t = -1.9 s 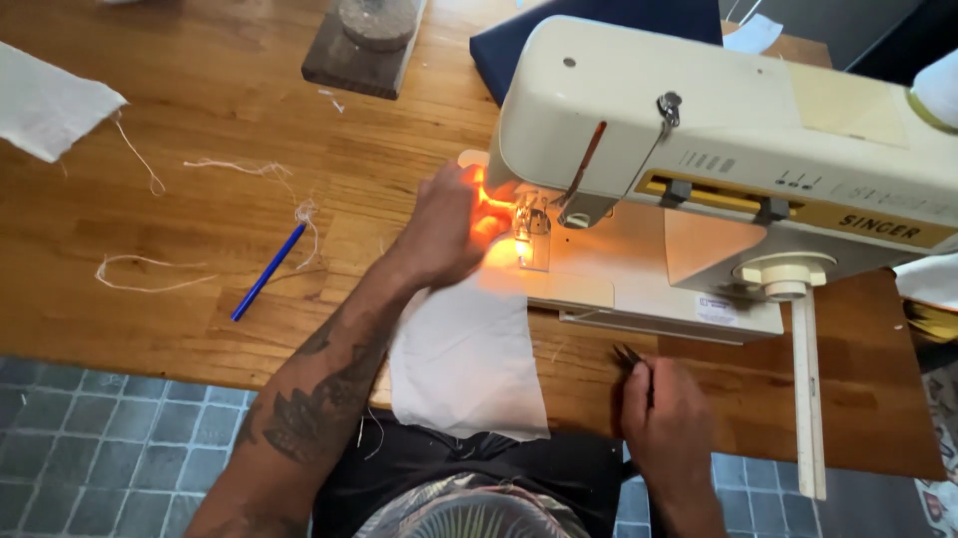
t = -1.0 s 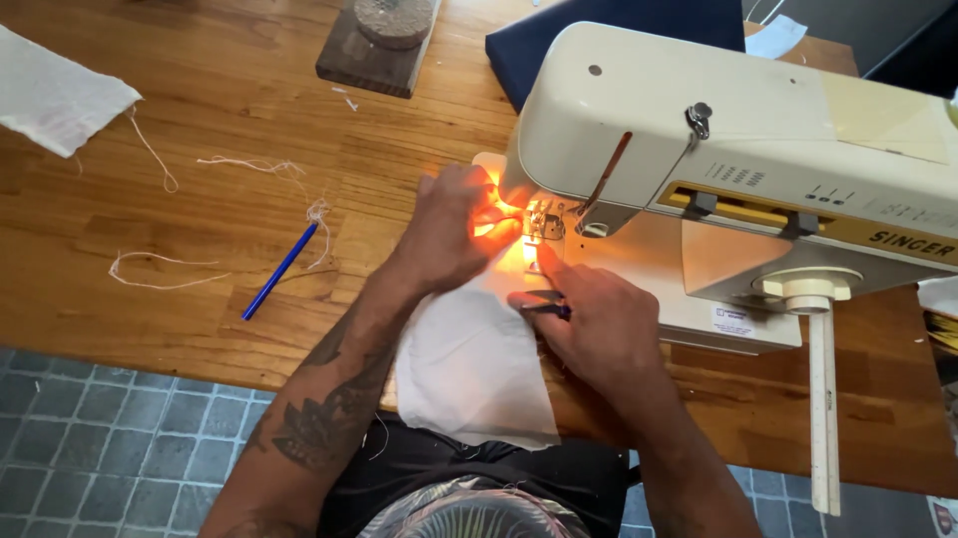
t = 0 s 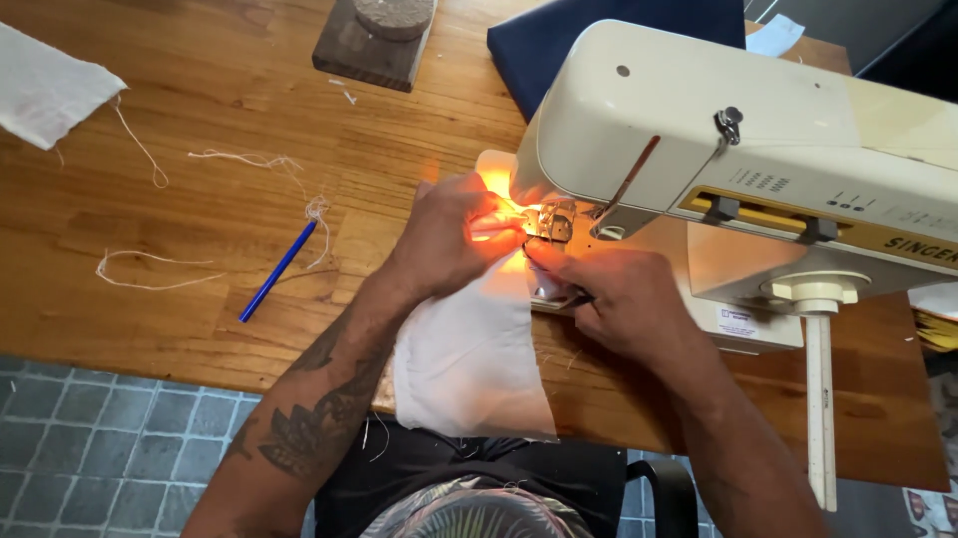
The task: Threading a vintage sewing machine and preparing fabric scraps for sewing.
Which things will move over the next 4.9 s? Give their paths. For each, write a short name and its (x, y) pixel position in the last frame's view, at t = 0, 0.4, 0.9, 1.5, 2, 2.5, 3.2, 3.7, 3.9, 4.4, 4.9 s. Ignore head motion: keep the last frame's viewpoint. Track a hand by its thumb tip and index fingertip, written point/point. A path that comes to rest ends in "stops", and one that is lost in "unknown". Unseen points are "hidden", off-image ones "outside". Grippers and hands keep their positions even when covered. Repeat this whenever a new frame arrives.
white fabric strip: (472, 344) (464, 347) (465, 347) (468, 345) (463, 354) (463, 356) (463, 346) (456, 343) (446, 340) (437, 340) (435, 340)
dark blue thread snips: (560, 300) (556, 294) (564, 290) (567, 281) (551, 286) (557, 285) (626, 277) (591, 283) (571, 274) (550, 259) (546, 256)
left hand: (519, 236)/(502, 232) (526, 240)/(503, 235) (526, 243)/(511, 232) (525, 234)/(510, 224) (526, 242)/(513, 223) (529, 237)/(510, 231) (491, 218)/(479, 218) (440, 176)/(440, 179) (438, 181)/(439, 181) (447, 197)/(450, 204) (449, 197)/(451, 204)
right hand: (559, 287)/(537, 263) (554, 286)/(547, 268) (549, 255)/(562, 263) (555, 267)/(558, 256) (565, 275)/(557, 262) (557, 270)/(556, 250) (596, 282)/(627, 260) (574, 292)/(590, 262) (551, 282)/(570, 253) (533, 261)/(558, 250) (534, 250)/(555, 256)

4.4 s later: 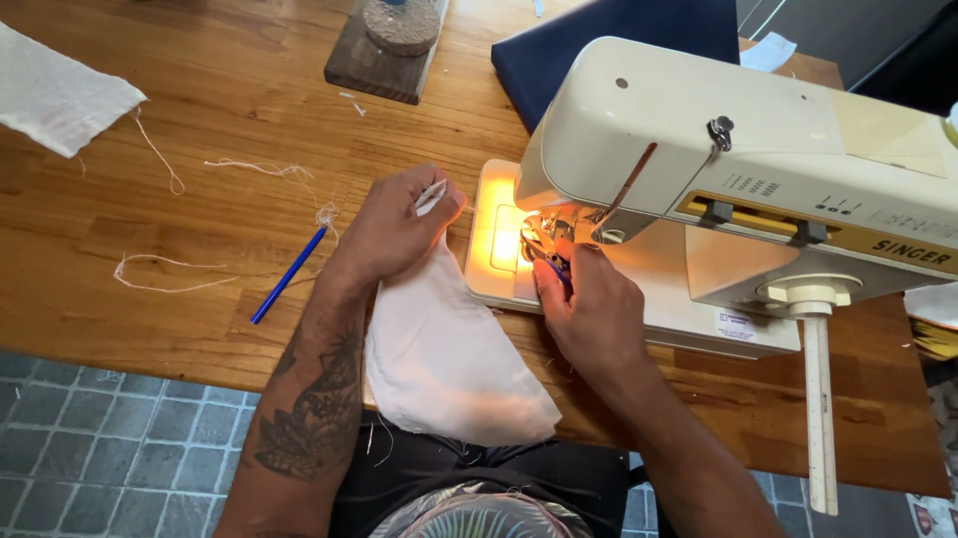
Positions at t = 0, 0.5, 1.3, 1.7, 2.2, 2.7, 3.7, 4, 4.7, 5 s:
white fabric strip: (446, 338) (444, 338) (469, 464) outside outside outside (394, 308) stops
dark blue thread snips: (554, 263) (549, 261) (562, 376) (590, 440) (597, 460) (627, 450) (600, 367) stops
left hand: (455, 203)/(457, 210) (457, 203)/(458, 210) (509, 356)/(513, 352) (516, 381)/(505, 402) (537, 421)/(535, 433) (512, 451)/(500, 430) (462, 186)/(466, 168) (539, 235)/(527, 202) (479, 229)/(504, 184) (447, 197)/(460, 200)
right hand: (537, 266)/(562, 255) (538, 255)/(558, 261) (508, 398)/(524, 372) (535, 445)/(572, 462) (539, 478)/(548, 465) (574, 432)/(576, 436) (605, 386)/(605, 351) stops

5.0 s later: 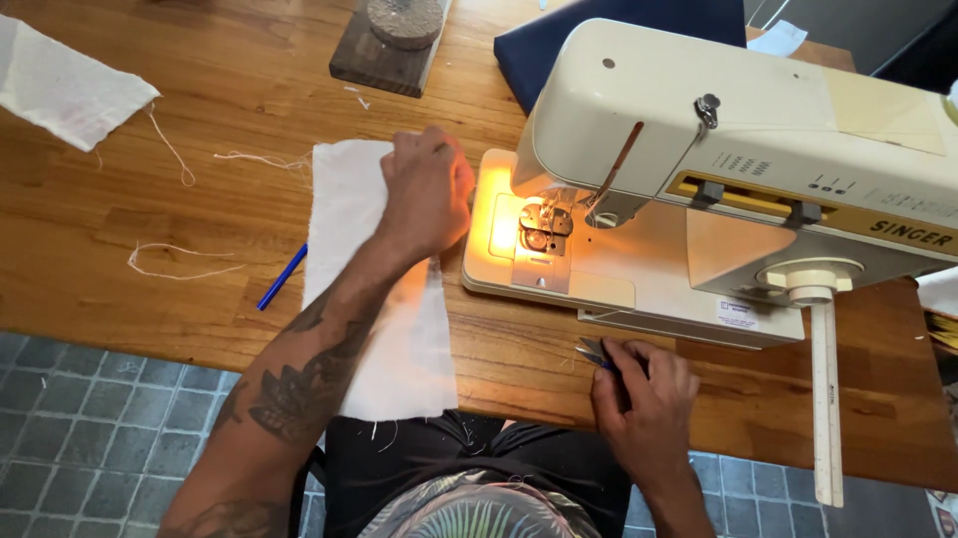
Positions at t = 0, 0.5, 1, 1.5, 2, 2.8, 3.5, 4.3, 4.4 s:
left hand: (450, 185)/(463, 189) (440, 198)/(461, 207) (447, 182)/(454, 189) (501, 164)/(506, 171) (499, 178)/(494, 184) (540, 216)/(516, 188) (526, 207)/(499, 202) (507, 195)/(496, 190) (511, 197)/(499, 191)
right hand: (603, 372)/(606, 342) (590, 349)/(589, 323) (570, 311)/(573, 285) (516, 289)/(549, 240) (512, 293)/(542, 237) (512, 286)/(545, 241) (512, 293)/(552, 246) (511, 289)/(538, 239) (512, 290)/(536, 239)

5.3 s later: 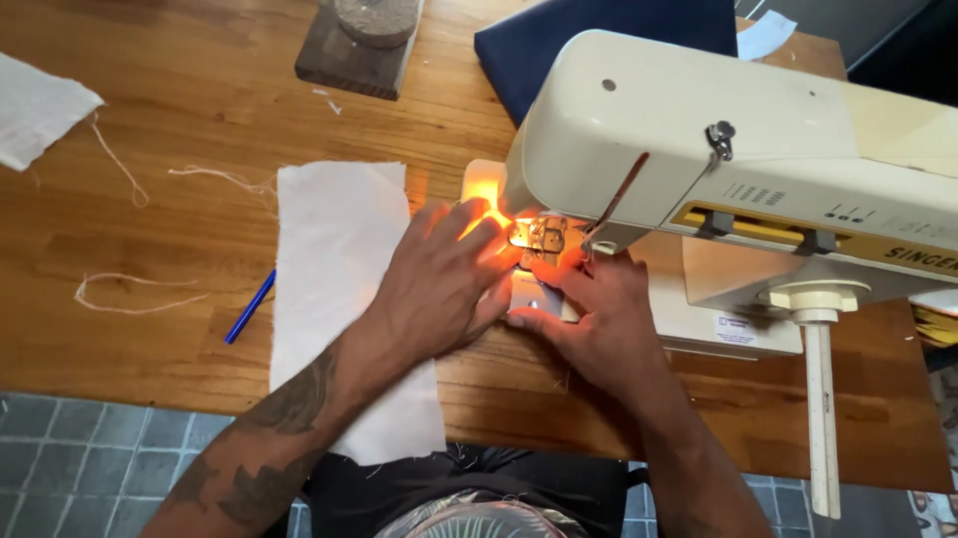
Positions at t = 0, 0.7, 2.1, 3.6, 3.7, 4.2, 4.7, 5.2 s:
white sewing machine thread: hidden hidden hidden hidden (569, 250) (606, 252) (553, 253) (520, 268)
left hand: (511, 272)/(509, 263) (511, 280)/(519, 258) (505, 279)/(515, 253) (489, 216)/(491, 203) (504, 229)/(497, 216) (605, 249)/(575, 236) (550, 252)/(541, 248) (513, 263)/(512, 264)
right hand: (500, 314)/(528, 261) (506, 321)/(534, 262) (510, 321)/(546, 260) (569, 277)/(591, 261) (562, 268)/(580, 257) (597, 279)/(620, 268) (545, 339)/(557, 310) (499, 335)/(532, 284)

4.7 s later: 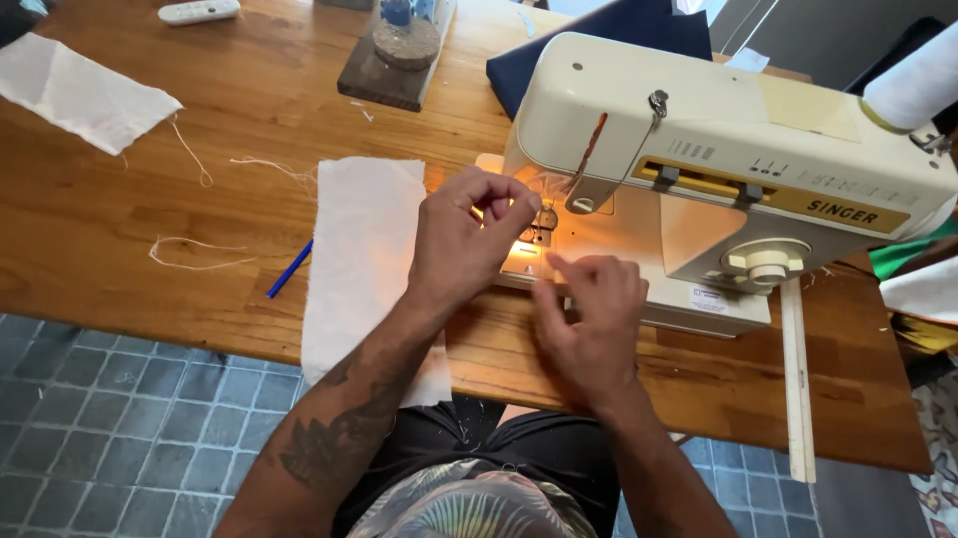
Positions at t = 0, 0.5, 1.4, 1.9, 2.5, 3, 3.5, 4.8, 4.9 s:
dark blue thread snips: hidden (620, 352) (620, 352) (620, 352) (620, 352) (620, 352) (620, 352) (578, 316) (583, 326)
white sewing machine thread: (539, 203) (513, 218) (499, 301) (507, 279) (504, 285) (492, 295) (503, 288) (541, 286) (537, 289)
left hand: (536, 202)/(530, 201) (508, 213)/(507, 216) (490, 324)/(489, 327) (504, 293)/(496, 295) (499, 301)/(490, 306) (483, 306)/(477, 311) (466, 296)/(461, 295) (536, 327)/(568, 325) (545, 344)/(561, 345)
right hand: (535, 285)/(545, 261) (497, 287)/(526, 248) (505, 298)/(496, 289) (557, 247)/(531, 242) (558, 262)/(529, 246) (496, 306)/(490, 293) (525, 289)/(525, 279) (536, 352)/(534, 354) (560, 358)/(558, 358)

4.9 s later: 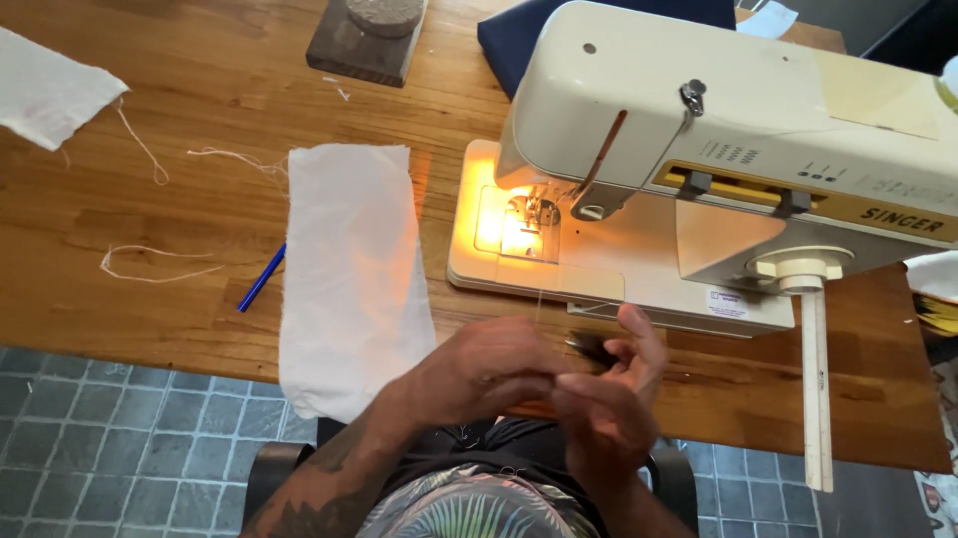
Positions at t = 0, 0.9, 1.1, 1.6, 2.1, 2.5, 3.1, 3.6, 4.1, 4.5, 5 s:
dark blue thread snips: (593, 351) (595, 355) (594, 352) (587, 356) (602, 361) (613, 364) (631, 369) stops
white sewing machine thread: (540, 311) (558, 330) (561, 335) (562, 351) (524, 329) (528, 249) (526, 226) stops
left hand: (550, 376)/(568, 375) (553, 342)/(554, 337) (557, 347)/(559, 341) (559, 348)/(564, 340) (535, 337)/(542, 329) (522, 250)/(519, 247) (505, 236)/(501, 237) stops
right hand: (566, 386)/(564, 385) (592, 364)/(580, 328) (590, 361)/(579, 336) (589, 371)/(594, 339) (530, 344)/(537, 305) (535, 254)/(540, 247) (548, 224)/(553, 220) (544, 219)/(563, 227) (541, 207)/(563, 230) (543, 201)/(560, 225) (554, 219)/(583, 236)

